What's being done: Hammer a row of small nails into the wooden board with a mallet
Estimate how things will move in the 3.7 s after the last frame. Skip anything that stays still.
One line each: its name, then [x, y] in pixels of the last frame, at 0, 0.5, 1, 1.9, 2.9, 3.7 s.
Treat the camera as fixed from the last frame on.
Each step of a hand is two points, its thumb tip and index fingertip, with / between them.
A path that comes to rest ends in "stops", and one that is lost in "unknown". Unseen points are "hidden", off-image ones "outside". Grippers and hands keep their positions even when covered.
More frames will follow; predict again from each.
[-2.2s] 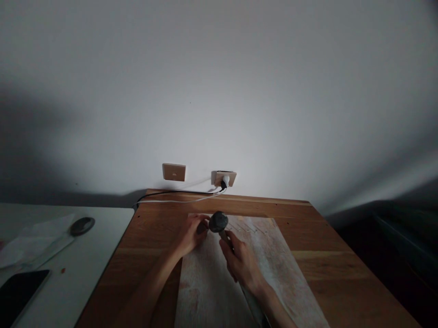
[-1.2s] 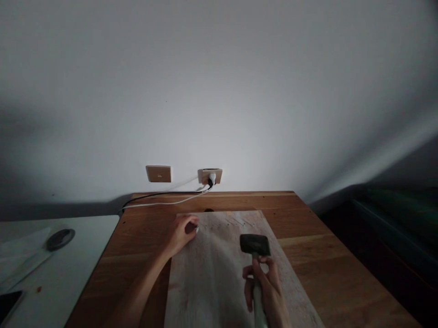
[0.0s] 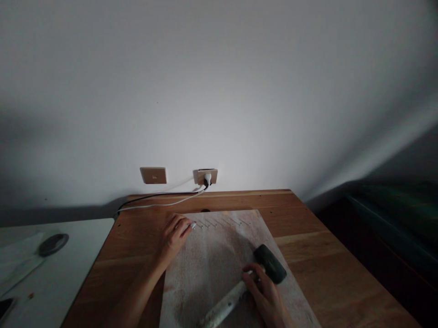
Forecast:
pale square wooden board: [226, 270] [226, 270] [226, 270] [226, 270] [241, 266] [306, 249]
right hand: [245, 270]/[242, 272] [245, 271]/[241, 273] [245, 271]/[241, 273] [250, 272]/[242, 265] [313, 304]/[302, 280] [367, 260]/[359, 252]

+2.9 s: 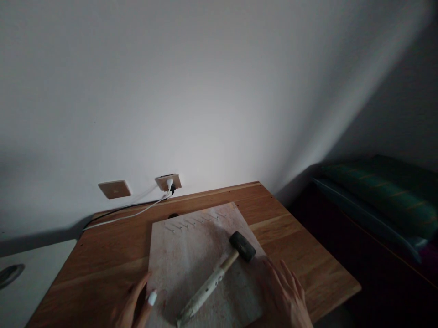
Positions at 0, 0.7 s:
pale square wooden board: [206, 263] [260, 235]
right hand: [268, 285]/[260, 265] [312, 235]/[309, 229]

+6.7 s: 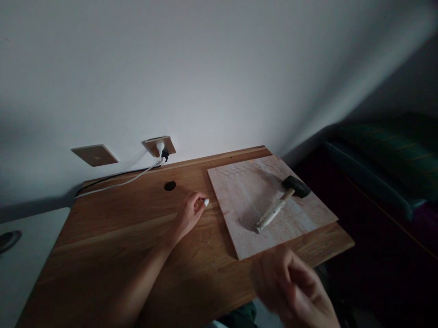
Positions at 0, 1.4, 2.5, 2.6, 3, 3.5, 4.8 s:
pale square wooden board: [265, 198] [196, 234] [182, 237] stops
left hand: [206, 201]/[206, 201] [142, 198]/[145, 197] [148, 212]/[153, 212] [148, 211]/[154, 212] [147, 210]/[152, 213] [160, 220]/[165, 218] [163, 206]/[166, 207]
right hand: [295, 285]/[283, 293] [276, 250]/[273, 238] [208, 186]/[214, 189] [209, 186]/[214, 190] [195, 203]/[198, 205] [201, 190]/[203, 194] [184, 201]/[187, 204]

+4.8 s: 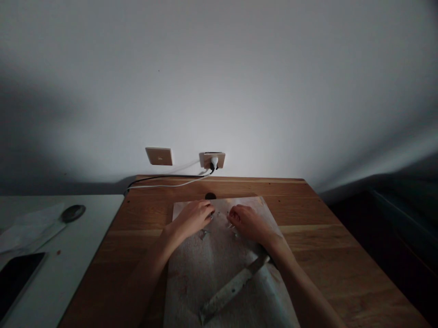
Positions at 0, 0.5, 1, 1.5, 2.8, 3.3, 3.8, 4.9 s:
pale square wooden board: [227, 254] [227, 254] [227, 254] [227, 254] [177, 265] [146, 268] [141, 266] [226, 268]
left hand: [209, 216]/[211, 217] [209, 215]/[210, 214] [214, 219]/[210, 224] [206, 213]/[206, 215] [110, 264]/[112, 263] [67, 266]/[67, 263] [68, 264]/[66, 264] [166, 268]/[167, 262]
right hand: [229, 216]/[230, 220] [229, 216]/[224, 216] [220, 212]/[219, 214] [225, 222]/[218, 220] [246, 281]/[240, 270] [216, 284]/[208, 274] [208, 294]/[201, 279] [297, 282]/[293, 276]

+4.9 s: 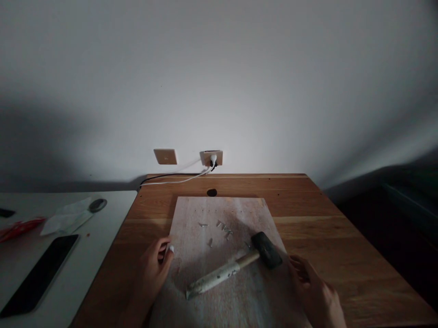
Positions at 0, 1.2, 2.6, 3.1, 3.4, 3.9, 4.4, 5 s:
black-headed mallet with pale handle: [237, 265] [280, 263] [279, 220] [286, 237] [281, 238] [287, 216] [289, 218] [279, 236]
left hand: [171, 247]/[172, 243] [231, 257]/[239, 253] [228, 244]/[237, 243] [235, 223]/[241, 225] [247, 210]/[252, 210] [245, 207]/[252, 205] [246, 208]/[253, 206] [250, 209]/[254, 210]
right hand: [290, 265]/[288, 261] [284, 257]/[269, 255] [278, 221]/[276, 211] [286, 236]/[285, 226] [281, 239]/[280, 228] [284, 212]/[278, 213] [287, 213]/[281, 213] [279, 236]/[277, 228]

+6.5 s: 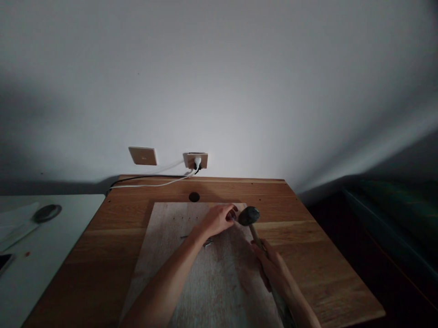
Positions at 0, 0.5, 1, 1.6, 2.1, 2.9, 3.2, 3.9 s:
left hand: [231, 221]/[237, 215] [230, 219]/[238, 210] [229, 219]/[238, 208] [228, 220]/[238, 209] [214, 232]/[219, 227] [221, 215]/[228, 218] stops
right hand: [251, 243]/[249, 247] [252, 239]/[248, 242] [250, 242]/[248, 240] [252, 247]/[249, 243] [253, 254]/[249, 250] stops

